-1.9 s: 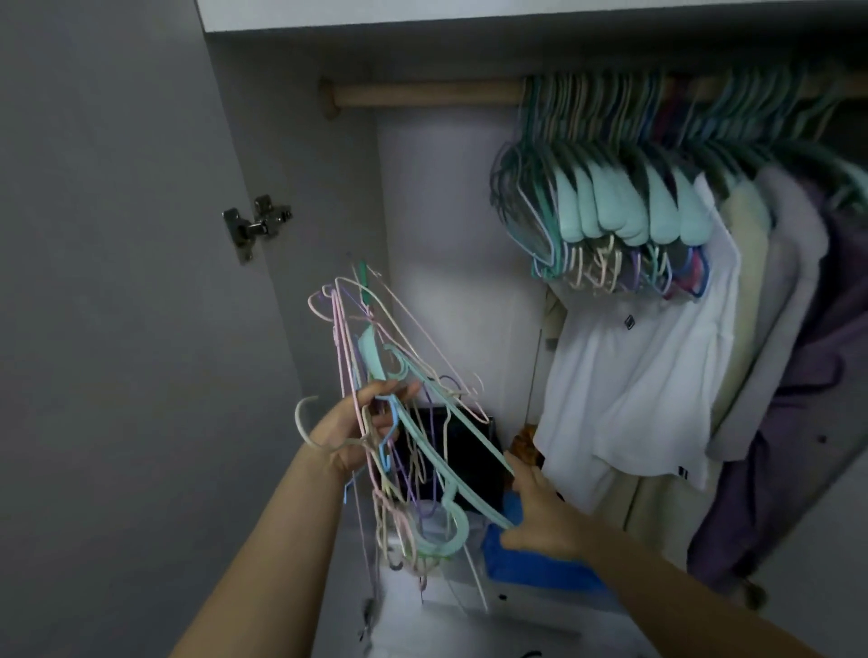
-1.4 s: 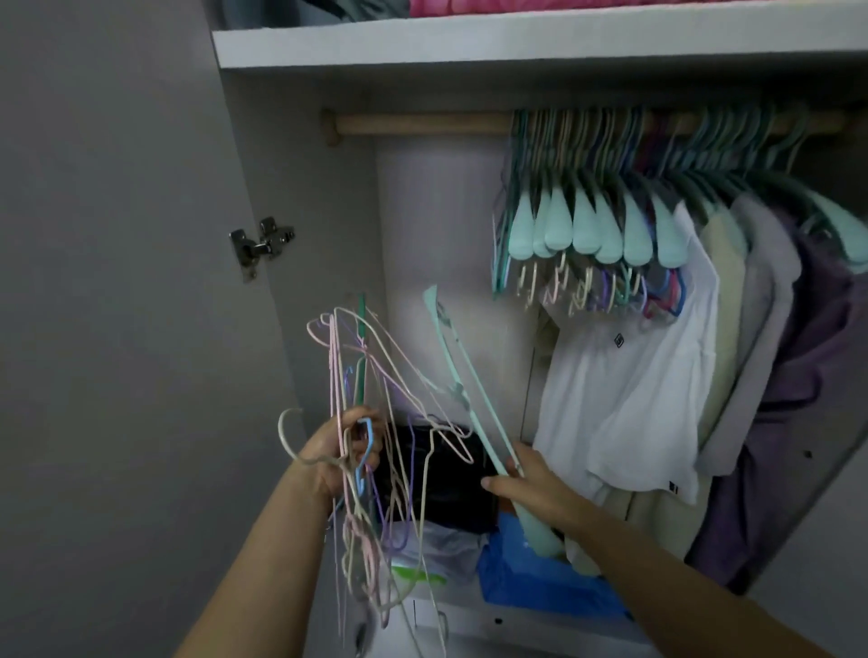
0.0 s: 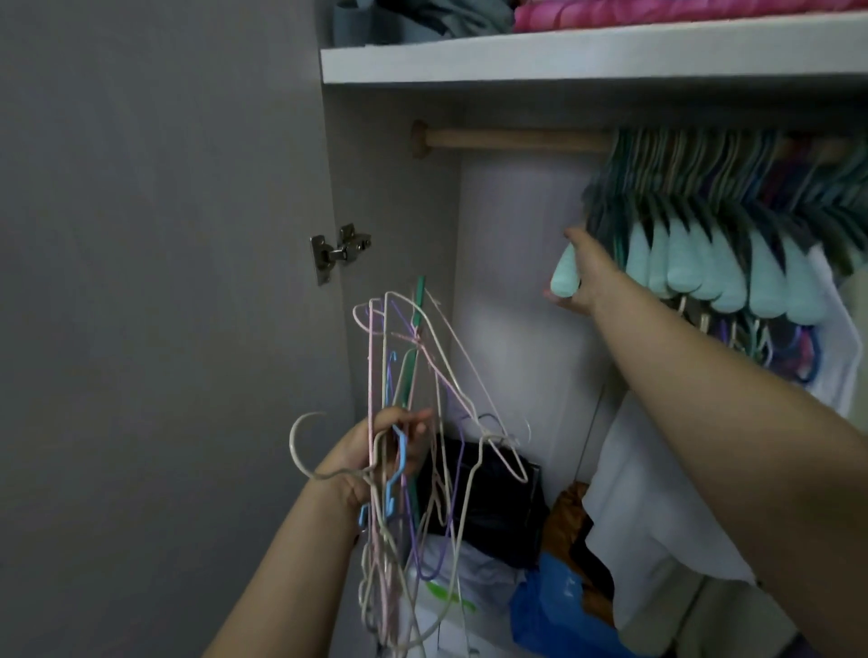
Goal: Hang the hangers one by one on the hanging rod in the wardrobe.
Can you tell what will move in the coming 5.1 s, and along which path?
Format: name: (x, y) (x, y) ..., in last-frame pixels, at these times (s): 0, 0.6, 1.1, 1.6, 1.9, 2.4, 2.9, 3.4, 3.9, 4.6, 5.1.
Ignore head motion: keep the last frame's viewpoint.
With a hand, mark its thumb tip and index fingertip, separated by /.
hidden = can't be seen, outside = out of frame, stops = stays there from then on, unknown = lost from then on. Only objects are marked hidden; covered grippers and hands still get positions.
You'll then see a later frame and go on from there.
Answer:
bunch of assorted hangers: (404, 461) (425, 481) (452, 515) (463, 533) (476, 544) (482, 550) (471, 517) (445, 520) (409, 471) (389, 504) (370, 538)
cream wire hanger: (458, 454) (469, 471) (496, 444) (527, 463) (509, 444) (512, 385) (532, 347) (544, 333) (505, 221) (564, 271) (550, 293)
pink wire hanger: (458, 387) (466, 394) (460, 428) (473, 451) hidden hidden hidden hidden (450, 435) (446, 443) (438, 451)
cream wire hanger: (369, 488) (395, 525) hidden hidden hidden hidden hidden hidden (387, 469) (352, 538) (308, 566)
purple wire hanger: (434, 482) (463, 449) (495, 514) hidden hidden hidden hidden hidden (429, 517) (420, 533) (405, 563)
dark green plastic hanger: (412, 366) (417, 377) (417, 388) (428, 421) (435, 456) (431, 466) (437, 444) (424, 481) (421, 374) (415, 387) (401, 448)
left hand: (431, 413)/(441, 419) (435, 448)/(449, 436) (460, 450)/(474, 466) (458, 450)/(471, 461) (484, 479)/(495, 472) (476, 477)/(484, 482) (490, 464)/(496, 464) (457, 476)/(460, 481) (425, 417)/(417, 420) (421, 450)/(420, 452) (388, 499)/(409, 494)
right hand: (553, 226)/(548, 247) (469, 534)/(471, 523) (538, 502)/(525, 479) (581, 512)/(562, 477) (578, 525)/(546, 487) (642, 465)/(598, 438) (623, 425)/(581, 433) (587, 364)/(570, 339) (542, 203)/(534, 197) (540, 328)/(579, 302) (462, 539)/(477, 504)

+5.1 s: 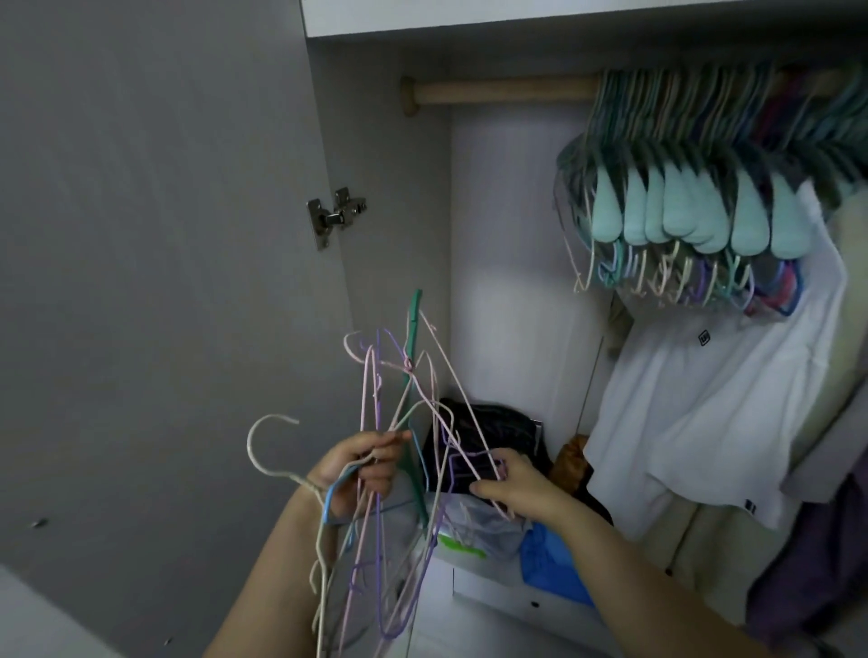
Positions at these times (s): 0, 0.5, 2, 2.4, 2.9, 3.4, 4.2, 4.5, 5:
bunch of assorted hangers: (387, 482) (369, 512) (370, 508) (367, 488) (375, 509) (372, 519) (375, 504) (380, 507) (370, 499)
pink wire hanger: (445, 407) (454, 383) (469, 360) (449, 343) (469, 386) (474, 396) (427, 359) (460, 368) (474, 366)
cream wire hanger: (332, 509) (333, 539) (342, 526) (331, 526) (340, 533) (347, 531) (354, 530) (359, 526) (342, 518)
purple wire hanger: (420, 502) (418, 521) (432, 512) (429, 477) (421, 518) (421, 528) (403, 472) (422, 495) (411, 494)
dark green plastic hanger: (410, 400) (404, 408) (414, 400) (427, 367) (454, 413) (446, 429) (432, 432) (437, 448) (424, 440)
left hand: (401, 446)/(420, 442) (391, 480)/(395, 483) (383, 519)/(410, 474) (379, 473)/(379, 479) (373, 508)/(355, 523) (378, 510)/(358, 520) (390, 486)/(380, 517) (394, 492)/(383, 512) (362, 515)/(356, 518)
right hand: (472, 484)/(484, 453) (526, 469)/(539, 420) (571, 443)/(577, 400) (572, 430)/(556, 390) (614, 440)/(587, 397) (631, 442)/(599, 402) (566, 393)/(578, 351) (599, 404)/(591, 353) (595, 402)/(595, 357)

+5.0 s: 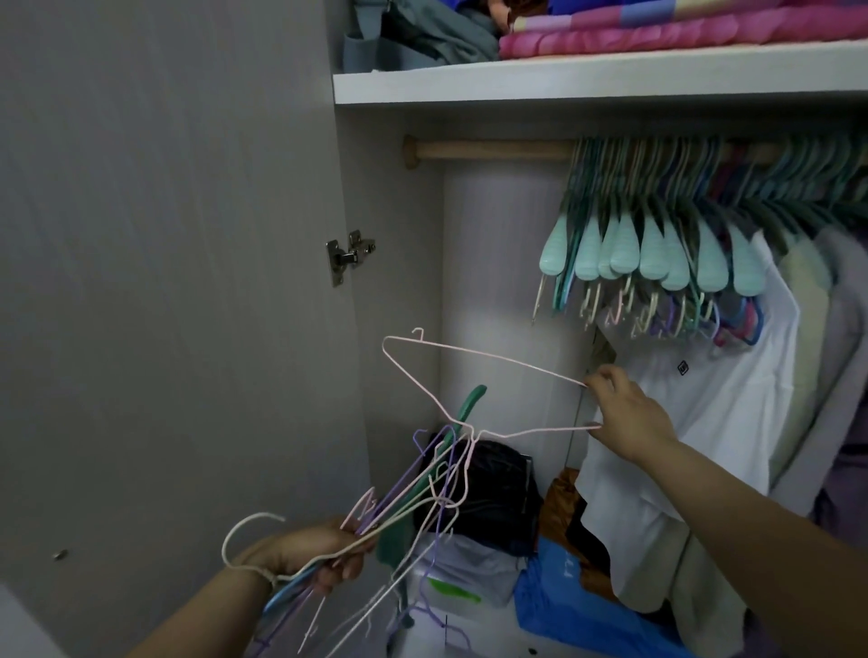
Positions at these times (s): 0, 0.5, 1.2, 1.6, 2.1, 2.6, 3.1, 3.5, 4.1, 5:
bunch of assorted hangers: (380, 529) (362, 533) (373, 468) (388, 430) (397, 442) (441, 434) (444, 458) (418, 474) (395, 444) (405, 436)
pink wire hanger: (481, 393) (494, 411) (479, 310) (517, 218) (558, 258) stops
cream wire hanger: (353, 549) (345, 542) (369, 480) (397, 450) (412, 457) (478, 476) (542, 451) (557, 491) (495, 273) (553, 255)
purple wire hanger: (420, 522) (400, 519) (408, 459) (425, 414) (433, 412) (470, 403) (484, 438) (449, 464) (425, 437) (438, 431)
dark green plastic hanger: (431, 468) (420, 450) (393, 395) (395, 347) (396, 350) (412, 341) (429, 385) (412, 397) (394, 354) (398, 350)
left hand: (372, 546)/(366, 549) (350, 508)/(358, 532) (383, 419)/(368, 444) (403, 383)/(395, 394) (404, 385)/(402, 389) (443, 375)/(444, 385) (455, 408)/(456, 415) (432, 422)/(429, 430) (402, 394)/(403, 403) (404, 397)/(412, 409)
right hand: (591, 429)/(587, 386) (630, 431)/(590, 395) (485, 361)/(495, 376) (506, 224)/(504, 259) (513, 294)/(514, 322) (462, 561)/(510, 486) (542, 492)/(524, 509) (560, 485)/(538, 545) (489, 275)/(482, 305) (531, 315)/(514, 339)

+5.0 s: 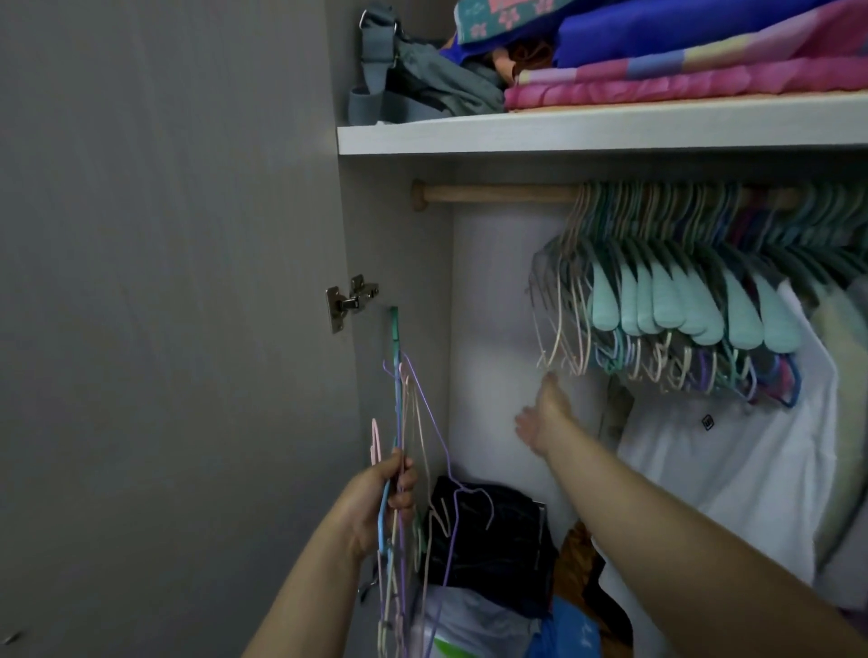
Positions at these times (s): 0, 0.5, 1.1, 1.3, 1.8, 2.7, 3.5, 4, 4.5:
bunch of assorted hangers: (403, 495) (425, 554) (402, 573) (399, 568) (394, 512) (399, 484) (398, 507) (392, 517) (376, 553)
purple wire hanger: (437, 495) (474, 514) (505, 498) (537, 514) (493, 338) (570, 286) (560, 315) stops
pink wire hanger: hidden hidden (423, 655) (419, 634) (399, 566) (430, 480) (479, 486) (519, 492) (491, 510)
cream wire hanger: hidden hidden hidden hidden (423, 491) hidden (422, 542) (412, 510) (398, 538)
dark green plastic hanger: (397, 400) (435, 454) (401, 488) (401, 475) (403, 423) (401, 383) (404, 400) (406, 447) (386, 490)
left hand: (404, 451)/(410, 466) (441, 513)/(456, 527) (417, 523)/(425, 532) (414, 519)/(425, 523) (407, 460)/(416, 469) (401, 427)/(413, 437) (415, 465)/(430, 471) (401, 506)/(411, 515) (385, 538)/(388, 555)
right hand: (540, 363)/(522, 386) (445, 420)/(469, 403) (533, 370)/(539, 380) (518, 407)/(533, 401) (472, 373)/(495, 334) (549, 319)/(539, 276) (487, 557)/(500, 546) (579, 531)/(562, 504) (528, 564)/(501, 544)

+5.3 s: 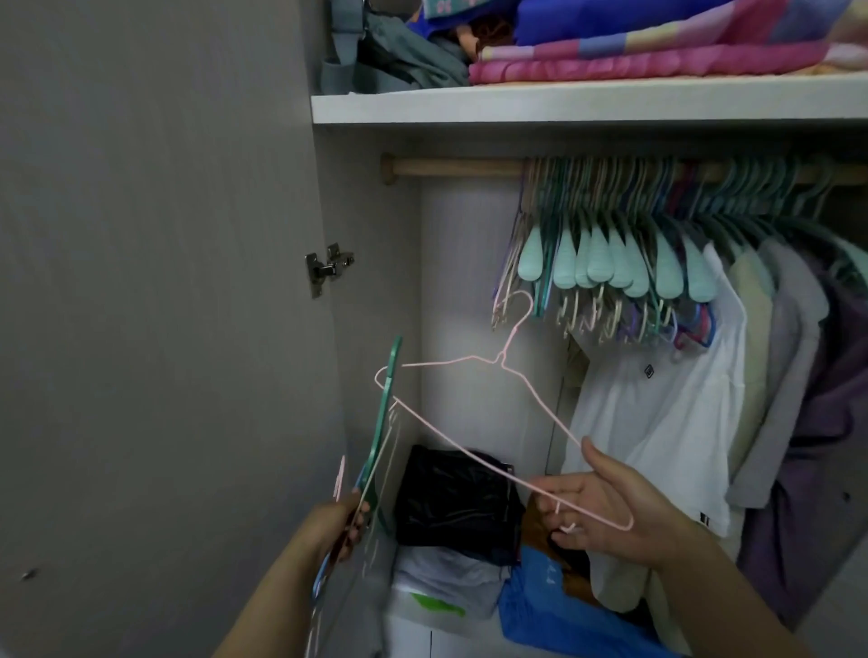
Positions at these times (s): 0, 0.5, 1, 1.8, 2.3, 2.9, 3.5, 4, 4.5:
bunch of assorted hangers: (355, 502) (368, 493) (375, 472) (365, 429) (371, 399) (375, 444) (376, 485) (363, 491) (349, 444)
pink wire hanger: (502, 414) (478, 413) (519, 372) (425, 343) (467, 235) (503, 237) stops
cream wire hanger: (377, 482) (393, 474) (402, 453) (391, 410) (394, 373) (387, 391) (438, 493) (485, 490) (443, 340)
dark green plastic hanger: (380, 427) (368, 433) (369, 399) (365, 373) (371, 338) (375, 360) (376, 382) (369, 421) (361, 384)
left hand: (357, 490)/(367, 511) (379, 481)/(374, 506) (390, 451)/(385, 476) (378, 400)/(381, 415) (380, 368)/(383, 385) (375, 389)/(391, 405) (380, 424)/(399, 442) (371, 461)/(385, 467) (362, 427)/(373, 423)
right hand: (576, 438)/(525, 488) (540, 475)/(470, 498) (557, 421)/(494, 403) (437, 403)/(428, 431) (465, 244)/(447, 264) (404, 440)/(404, 505) (445, 510)/(447, 534) (508, 518)/(486, 502) (476, 347)/(468, 333)

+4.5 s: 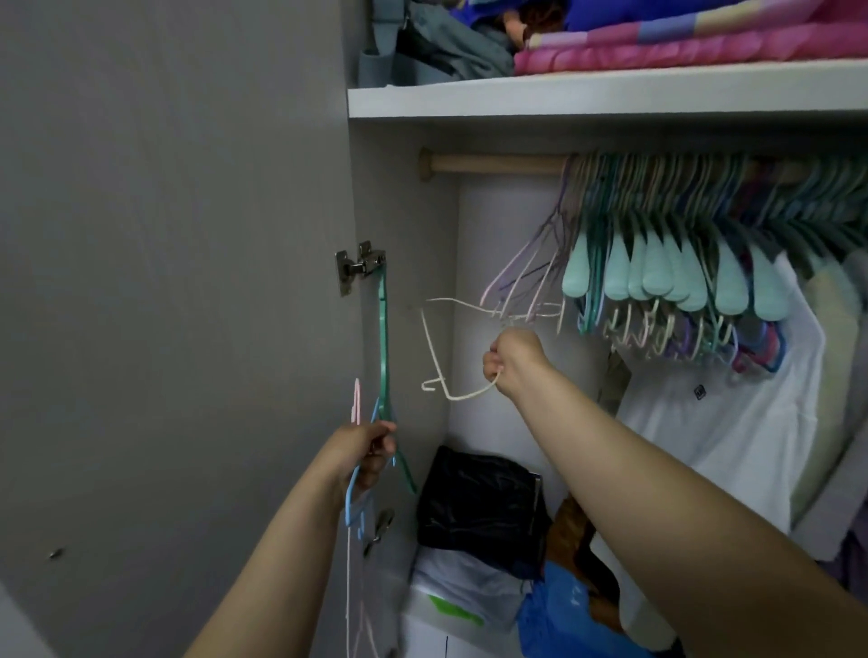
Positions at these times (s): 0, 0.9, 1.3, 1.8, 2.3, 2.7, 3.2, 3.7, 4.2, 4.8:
bunch of assorted hangers: (369, 448) (387, 426) (397, 422) (397, 425) (456, 422) (423, 427) (408, 391) (408, 371) (399, 373) (385, 452)
cream wire hanger: (472, 346) (532, 392) (546, 389) (554, 386) (496, 446) (497, 454) (443, 289) (452, 253) (525, 272) (543, 274)
dark green plastic hanger: (385, 387) (402, 376) (411, 374) (410, 367) (475, 352) (416, 369) (412, 329) (412, 314) (410, 309) (428, 381)
left hand: (383, 431)/(394, 429) (396, 420)/(406, 421) (409, 422)/(411, 423) (411, 405)/(399, 427) (469, 416)/(474, 434) (431, 406)/(433, 430) (414, 366)/(412, 386) (413, 351)/(414, 367) (408, 346)/(415, 348) (412, 394)/(413, 394)
right hand: (507, 356)/(498, 341) (551, 402)/(554, 370) (564, 392)/(564, 368) (566, 395)/(560, 381) (495, 399)/(489, 392) (504, 425)/(502, 413) (445, 291)/(434, 274) (451, 252)/(458, 229) (533, 243)/(534, 233) (461, 472)/(478, 437)

